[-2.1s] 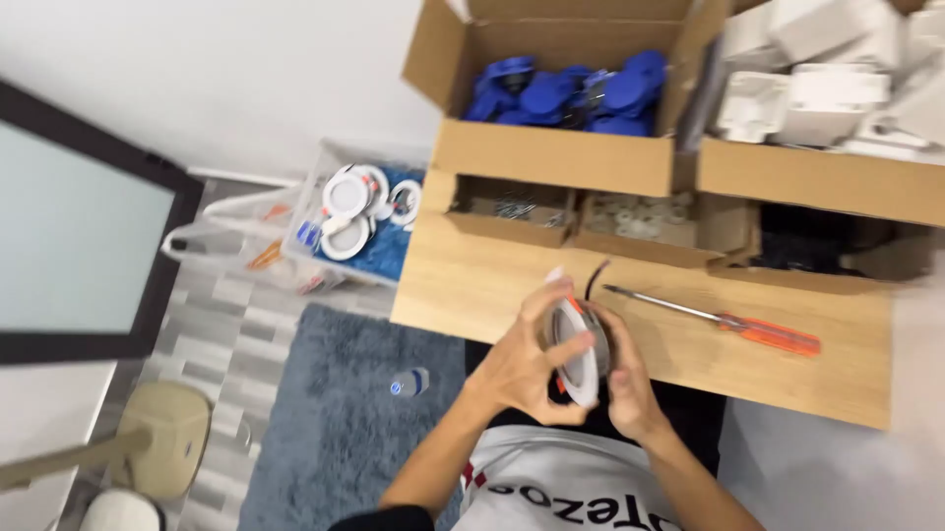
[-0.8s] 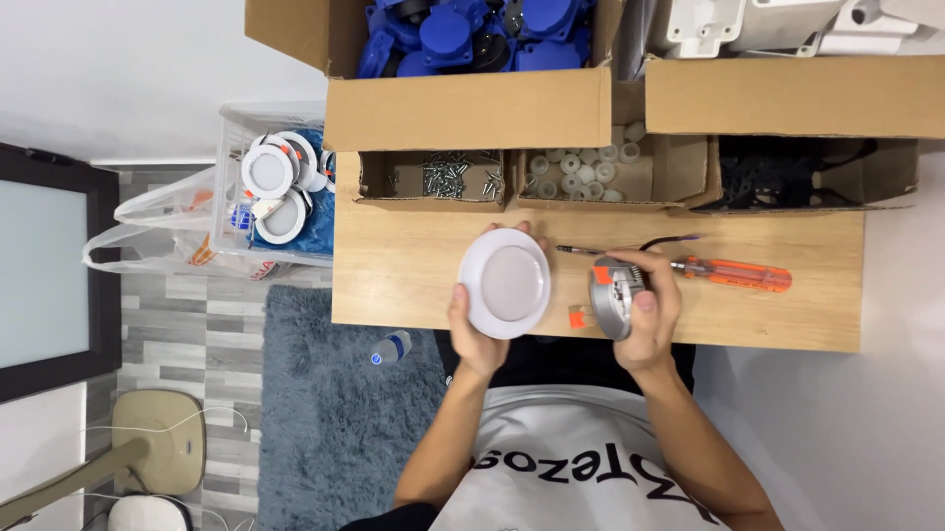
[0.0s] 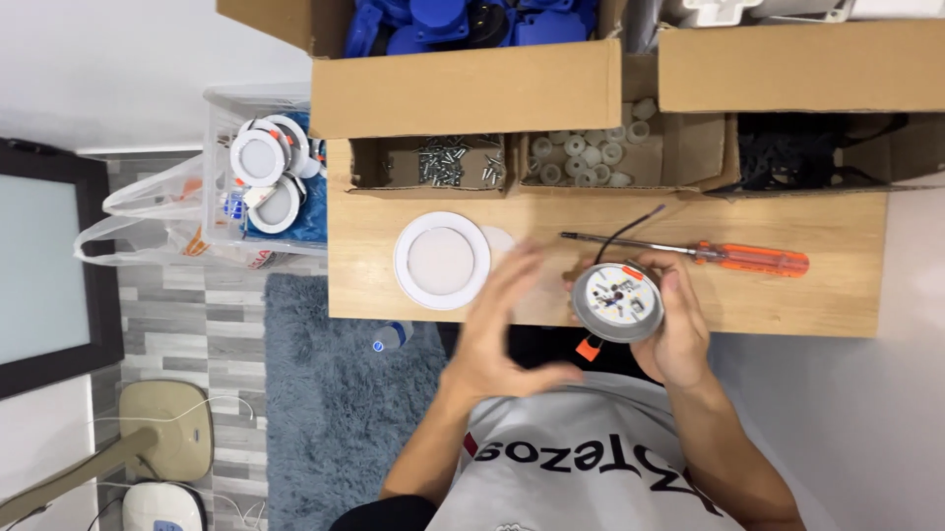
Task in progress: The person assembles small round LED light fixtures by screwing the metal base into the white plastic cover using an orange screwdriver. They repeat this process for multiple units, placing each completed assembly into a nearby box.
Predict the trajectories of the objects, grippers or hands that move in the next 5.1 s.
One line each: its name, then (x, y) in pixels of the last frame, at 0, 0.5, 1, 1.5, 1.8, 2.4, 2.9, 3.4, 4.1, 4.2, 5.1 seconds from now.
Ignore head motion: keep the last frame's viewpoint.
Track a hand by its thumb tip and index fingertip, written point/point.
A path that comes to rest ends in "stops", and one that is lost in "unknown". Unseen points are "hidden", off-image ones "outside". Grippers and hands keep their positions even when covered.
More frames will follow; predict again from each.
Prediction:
round metal LED base with orange clips: (617, 301) (606, 289) (602, 286) (608, 285) stops
orange screwdriver: (701, 252) (707, 256) (795, 310) (851, 365) (801, 338) (776, 328) (721, 328) (732, 307) (751, 328) (762, 322) (742, 319)
left hand: (587, 375)/(540, 264) (625, 325)/(599, 250) (617, 317)/(592, 249) (627, 313)/(604, 251) (623, 309)/(604, 251) (631, 315)/(605, 252) (631, 320)/(607, 252) (630, 314)/(607, 250) stops
right hand: (672, 271)/(628, 261) (694, 277)/(718, 250) (815, 334)/(857, 326) outside/(941, 349) (894, 364)/(895, 344) (845, 369)/outside (765, 353)/(720, 323) (753, 345)/(732, 283) (893, 338)/(753, 330) (773, 336)/outside (852, 320)/(750, 306)

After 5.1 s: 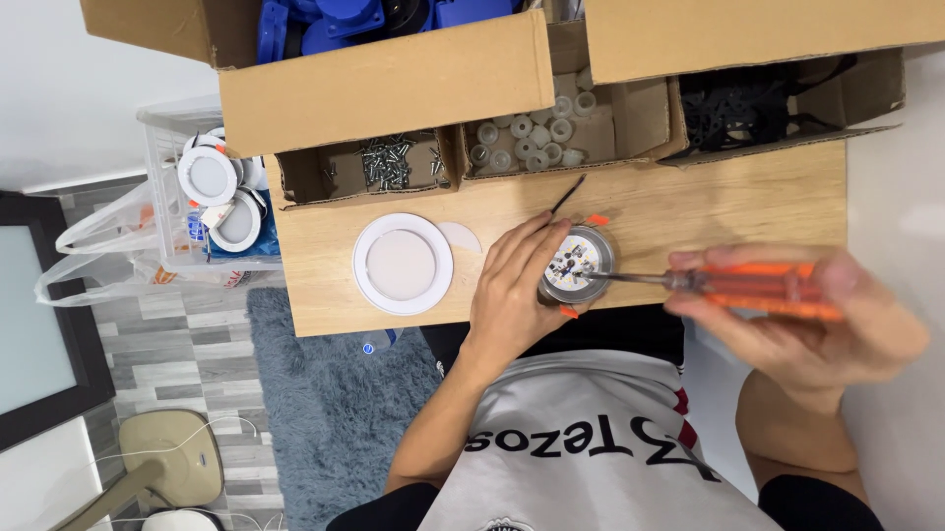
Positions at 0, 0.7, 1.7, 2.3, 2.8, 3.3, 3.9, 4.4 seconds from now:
orange screwdriver: (706, 283) (692, 312) (701, 270) (668, 283) (684, 256) (710, 325) (772, 209) (657, 219)
left hand: (597, 288)/(568, 227) (599, 287)/(568, 227) (600, 289)/(568, 226) (595, 282)/(568, 226) (597, 286)/(570, 228) (595, 284)/(564, 227) (573, 296)/(547, 236) (566, 314)/(553, 248)
right hand: (814, 273)/(711, 270) (786, 332)/(671, 299) (710, 281)/(702, 248) (761, 315)/(653, 266) (687, 269)/(827, 244) (732, 400)/(698, 320) (815, 212)/outside (674, 234)/(710, 226)

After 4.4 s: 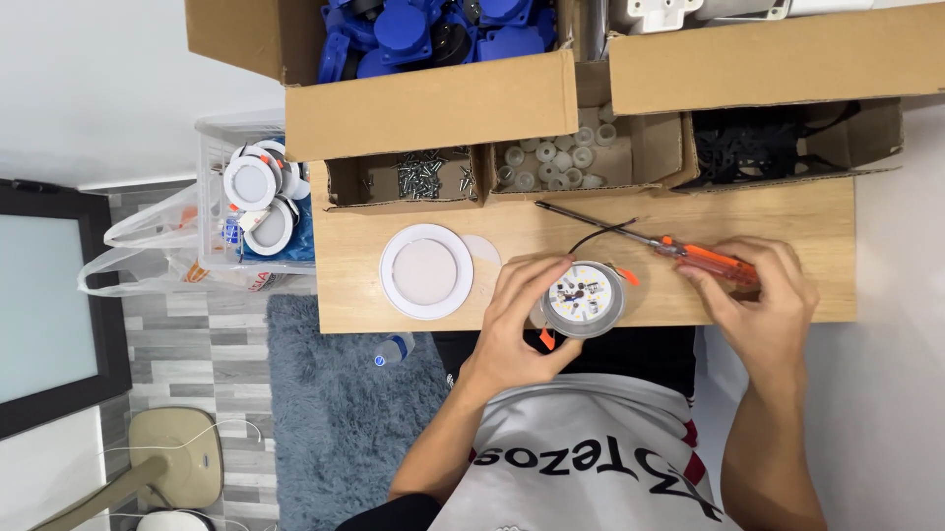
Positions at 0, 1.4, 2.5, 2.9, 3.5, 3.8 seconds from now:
round metal LED base with orange clips: (582, 298) (618, 288) (629, 314) (608, 290) (590, 297) (608, 312)
left hand: (576, 329)/(566, 264) (555, 322)/(568, 274) (561, 336)/(582, 320) (571, 344)/(563, 281) (563, 323)/(565, 279) (587, 351)/(591, 312)
right hand: (683, 262)/(718, 256) (701, 250)/(675, 246) (712, 278)/(668, 282) (664, 326)/(660, 295) (613, 331)/(619, 275) (589, 358)/(615, 283)

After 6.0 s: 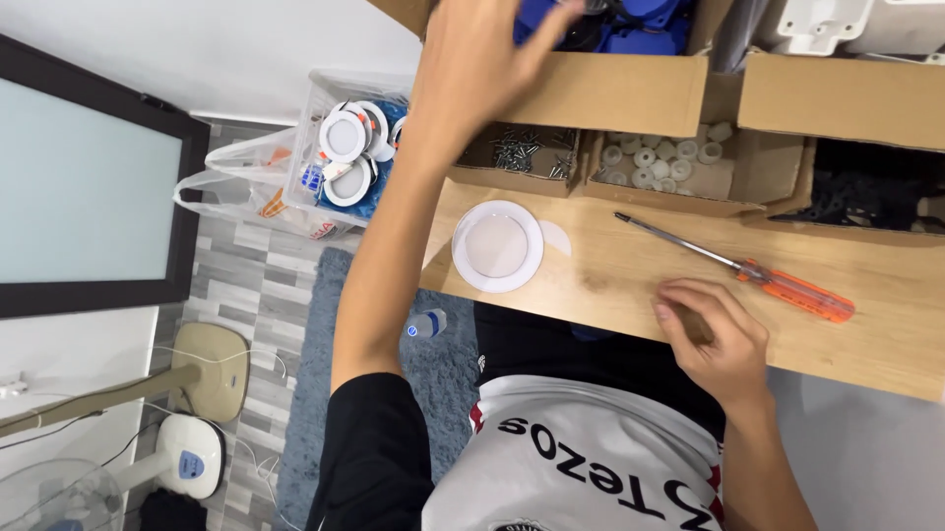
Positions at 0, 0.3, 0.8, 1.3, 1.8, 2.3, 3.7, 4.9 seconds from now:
white plastic cover ring: (498, 246) (506, 239) (521, 263) (677, 334) (667, 330) (682, 333) (687, 299) (678, 287)
white diffuser disc: (496, 246) (503, 243) (518, 265) (638, 329) (669, 207) (685, 183) stops
right hand: (660, 301)/(662, 296) (655, 298)/(657, 293) (644, 302)/(639, 282) (722, 331)/(670, 306) (724, 335)/(658, 320) (750, 339)/(677, 324) (728, 318)/(736, 308) (709, 303)/(733, 272)

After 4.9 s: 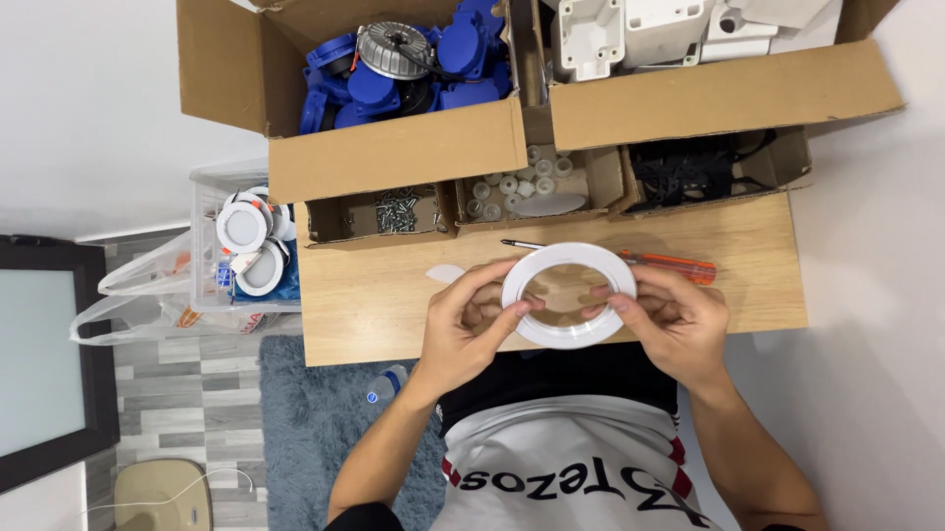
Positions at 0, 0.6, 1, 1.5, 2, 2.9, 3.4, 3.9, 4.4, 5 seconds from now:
white plastic cover ring: (569, 295) (602, 269) outside hidden hidden hidden hidden outside outside hidden
round metal LED base with orange clips: hidden hidden hidden hidden hidden hidden (251, 302) (550, 355) (569, 329) (561, 318)
white round cover with diffuser: (241, 227) (241, 227) (241, 227) (241, 227) (241, 227) (240, 216) (232, 315) (532, 356) (545, 325) (529, 309)
left hand: (528, 306)/(522, 260) (522, 316)/(518, 284) (530, 327)/(535, 318) (454, 328)/(456, 321) (216, 252)/(222, 250) (266, 211)/(215, 209) (207, 331)/(229, 275) (529, 439)/(515, 297) (546, 364)/(551, 276) (504, 311)/(542, 251)
right hand: (601, 300)/(611, 268) (664, 258)/(669, 234) (869, 12)/(906, 5) (838, 19)/(844, 16) (547, 336)/(537, 317) (464, 354)/(457, 355) (447, 371)/(438, 352) (552, 397)/(550, 310) (566, 342)/(566, 294) (549, 338)/(557, 284)

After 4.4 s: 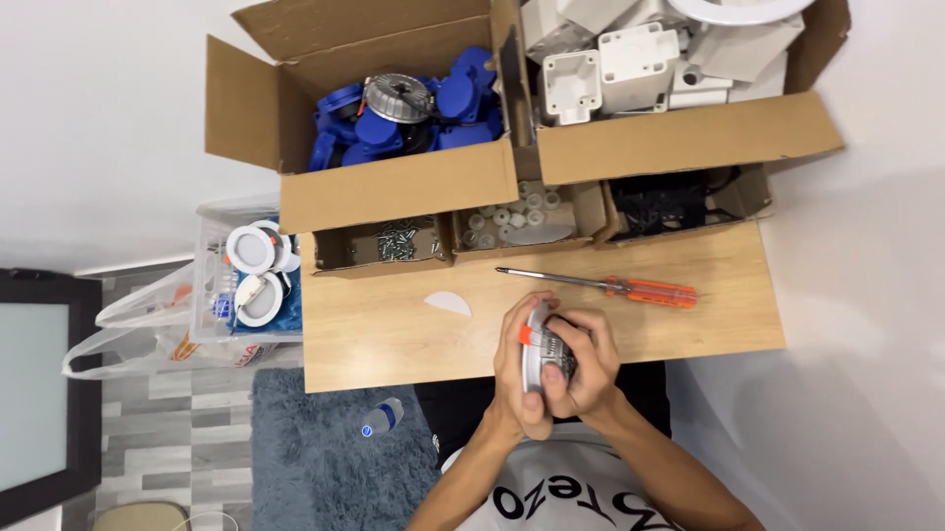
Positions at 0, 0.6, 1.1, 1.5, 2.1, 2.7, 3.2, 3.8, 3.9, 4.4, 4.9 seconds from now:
orange screwdriver: (611, 285) (611, 285) (611, 285) (611, 285) (611, 285) (636, 298) (806, 370) (715, 341) (715, 339) (675, 336) (664, 312)
round metal LED base with orange clips: (555, 354) (548, 345) (587, 324) (590, 336) (578, 350) (571, 330) stops
white round cover with diffuser: (533, 351) (519, 337) (465, 334) (453, 326) stops
left hand: (533, 386)/(537, 305) (495, 338)/(530, 283) (420, 326)/(447, 277) (420, 334)/(407, 298) (595, 372)/(564, 303) (585, 359)/(556, 299) (582, 351)/(557, 302) (581, 349)/(557, 301) (581, 349)/(558, 301) (587, 354)/(555, 300) (589, 354)/(556, 302)
right hand: (553, 366)/(553, 323) (537, 364)/(544, 314) (620, 315)/(589, 286) (629, 304)/(587, 299) (623, 321)/(589, 313) (672, 319)/(699, 300) (929, 409)/(872, 371) (810, 359)/(851, 344) (808, 357)/(864, 343) (739, 362)/(728, 340) (670, 336)/(745, 279)

